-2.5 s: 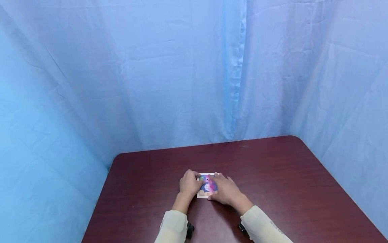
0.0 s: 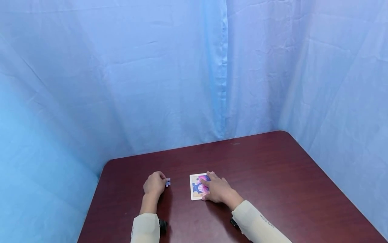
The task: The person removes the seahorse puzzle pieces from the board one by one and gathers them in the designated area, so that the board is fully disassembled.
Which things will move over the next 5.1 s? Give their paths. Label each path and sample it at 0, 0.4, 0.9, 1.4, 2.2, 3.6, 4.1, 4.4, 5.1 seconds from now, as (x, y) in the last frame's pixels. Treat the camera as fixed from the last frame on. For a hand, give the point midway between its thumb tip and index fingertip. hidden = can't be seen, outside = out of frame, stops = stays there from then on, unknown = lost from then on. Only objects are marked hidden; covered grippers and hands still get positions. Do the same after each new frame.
pink seahorse head puzzle piece: (202, 178) (202, 178) (202, 178) (202, 178) (202, 179) (184, 175) (174, 180) stops
left hand: (169, 179) (168, 180) (176, 179) (194, 181) (201, 181) (185, 175) (174, 179) stops

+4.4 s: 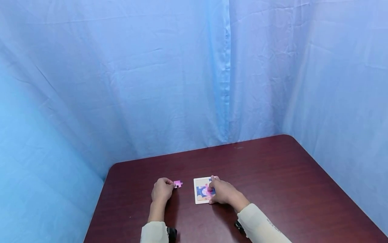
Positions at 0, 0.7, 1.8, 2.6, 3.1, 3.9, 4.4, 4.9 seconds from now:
blue and white edge puzzle piece: (201, 190) (201, 190) (201, 190) (201, 190) (201, 191) (184, 195) (173, 198) (171, 197)
left hand: (177, 184) (177, 183) (202, 187) (203, 188) (201, 189) (186, 190) (174, 193) (171, 192)

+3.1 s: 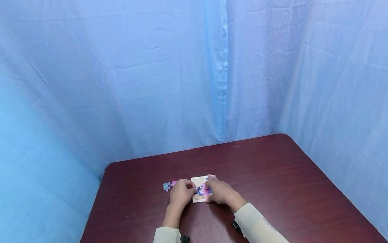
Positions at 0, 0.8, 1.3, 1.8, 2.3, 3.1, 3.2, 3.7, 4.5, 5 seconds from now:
blue and white edge puzzle piece: (198, 190) (181, 194) (170, 197) stops
blue and sand corner puzzle piece: (198, 197) (198, 197) (198, 197) (198, 197) (198, 197) (198, 197) (198, 197) (199, 196) (200, 195) (189, 193)
left hand: (199, 188) (183, 189) (171, 192) (168, 191) (168, 192) (189, 191) (193, 192) (201, 192) (200, 193) (192, 187)

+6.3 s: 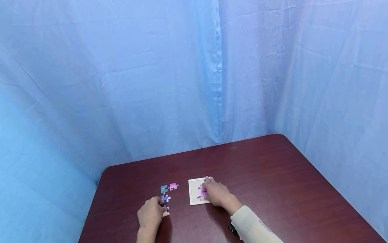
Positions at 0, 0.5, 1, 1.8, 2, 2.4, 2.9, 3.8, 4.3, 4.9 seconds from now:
pink seahorse body puzzle piece: (202, 192) (202, 192) (202, 192) (202, 192) (202, 192) (202, 190) (202, 190) (189, 195) (177, 197) (176, 197)
left hand: (168, 206) (170, 201) (190, 198) (203, 189) (203, 189) (203, 189) (201, 188) (190, 192) (178, 193) (176, 192)

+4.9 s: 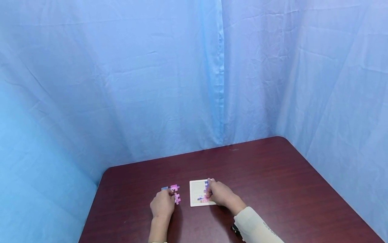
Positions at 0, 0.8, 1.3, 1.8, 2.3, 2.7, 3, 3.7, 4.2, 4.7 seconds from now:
pink and sand edge puzzle piece: (204, 200) (204, 200) (204, 200) (204, 198) (203, 198) (199, 198) (187, 202) (179, 210) stops
left hand: (177, 193) (198, 197) (205, 197) (205, 197) (204, 197) (200, 196) (189, 201) (179, 206) (191, 202) (207, 192)

